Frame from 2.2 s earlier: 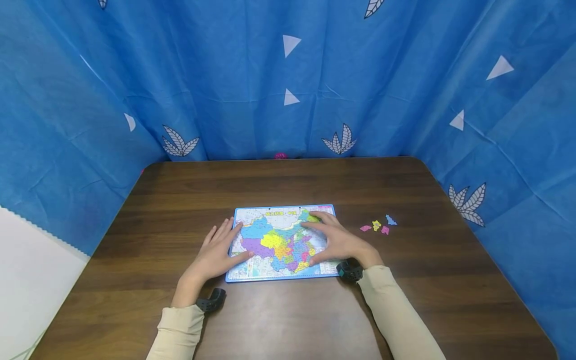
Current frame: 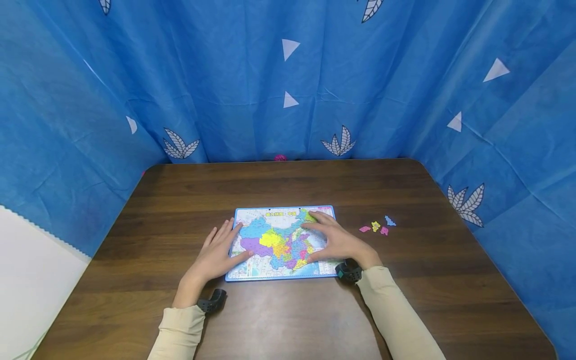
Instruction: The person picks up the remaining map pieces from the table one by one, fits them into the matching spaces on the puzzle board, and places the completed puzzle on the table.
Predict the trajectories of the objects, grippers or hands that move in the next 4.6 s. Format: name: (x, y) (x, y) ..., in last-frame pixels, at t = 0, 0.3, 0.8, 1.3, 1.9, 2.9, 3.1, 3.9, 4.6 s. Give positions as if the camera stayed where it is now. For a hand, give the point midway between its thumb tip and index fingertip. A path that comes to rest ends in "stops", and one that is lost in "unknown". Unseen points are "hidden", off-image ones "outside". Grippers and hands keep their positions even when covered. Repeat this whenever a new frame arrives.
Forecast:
right hand: (304, 244) (302, 248) (301, 248) (302, 247) (315, 235) (337, 229) (341, 228) (355, 222) (352, 225)

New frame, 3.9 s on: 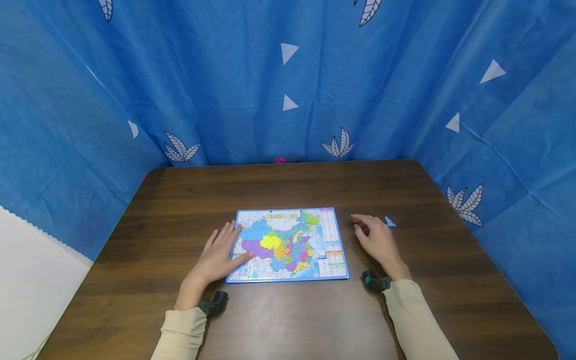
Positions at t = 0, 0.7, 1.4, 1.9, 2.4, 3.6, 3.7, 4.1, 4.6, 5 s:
small pink map piece: hidden hidden (362, 227) (362, 227) (359, 226) (348, 226) (347, 226) (344, 225) (341, 226) (337, 227)
right hand: (355, 223) (353, 226) (356, 224) (356, 225) (355, 226) (344, 228) (343, 228) (341, 229) (337, 229) (333, 229)

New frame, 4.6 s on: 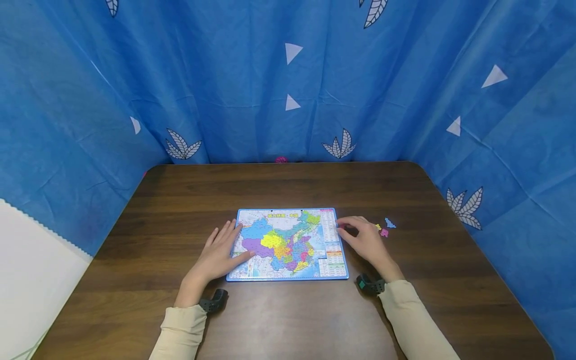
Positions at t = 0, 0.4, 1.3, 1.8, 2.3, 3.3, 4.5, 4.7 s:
small pink map piece: (342, 226) (338, 227) (327, 225) (318, 226) (311, 228) (299, 234) (293, 238) (294, 238)
right hand: (337, 229) (333, 230) (321, 228) (313, 230) (305, 232) (294, 239) stops

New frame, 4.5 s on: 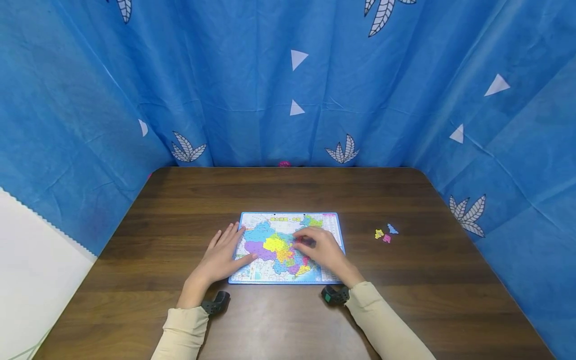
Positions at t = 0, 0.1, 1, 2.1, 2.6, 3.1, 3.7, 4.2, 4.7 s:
right hand: (293, 244) (295, 243) (295, 244) (294, 245) (294, 246) (295, 247) (297, 246) (302, 246) (313, 242)

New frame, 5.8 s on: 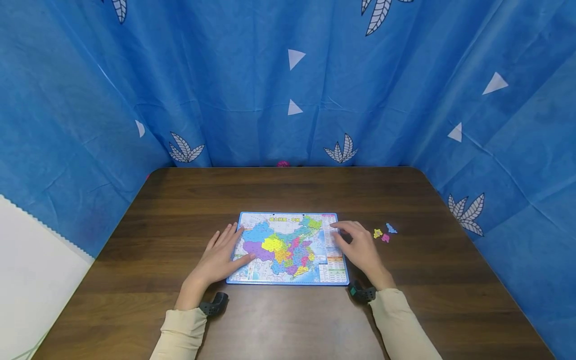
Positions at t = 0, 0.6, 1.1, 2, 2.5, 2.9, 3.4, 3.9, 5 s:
right hand: (332, 233) (344, 228) (351, 227) (360, 227) (363, 229) (366, 229) (367, 232) (367, 233) (372, 230)

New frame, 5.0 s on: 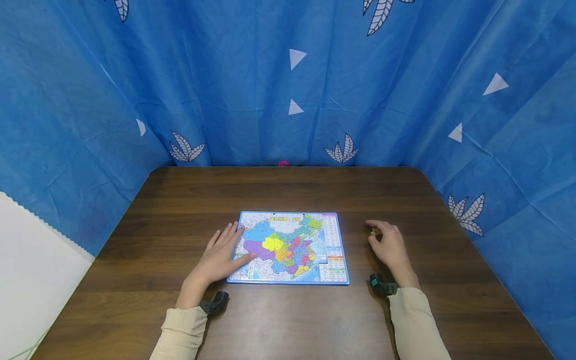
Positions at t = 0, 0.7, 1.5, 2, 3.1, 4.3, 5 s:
small yellow map piece: (373, 233) (372, 232) (368, 231) (363, 230) (353, 229) (339, 226) (323, 229)
right hand: (373, 230) (370, 230) (363, 230) (359, 230) (349, 230) (334, 229) (318, 233)

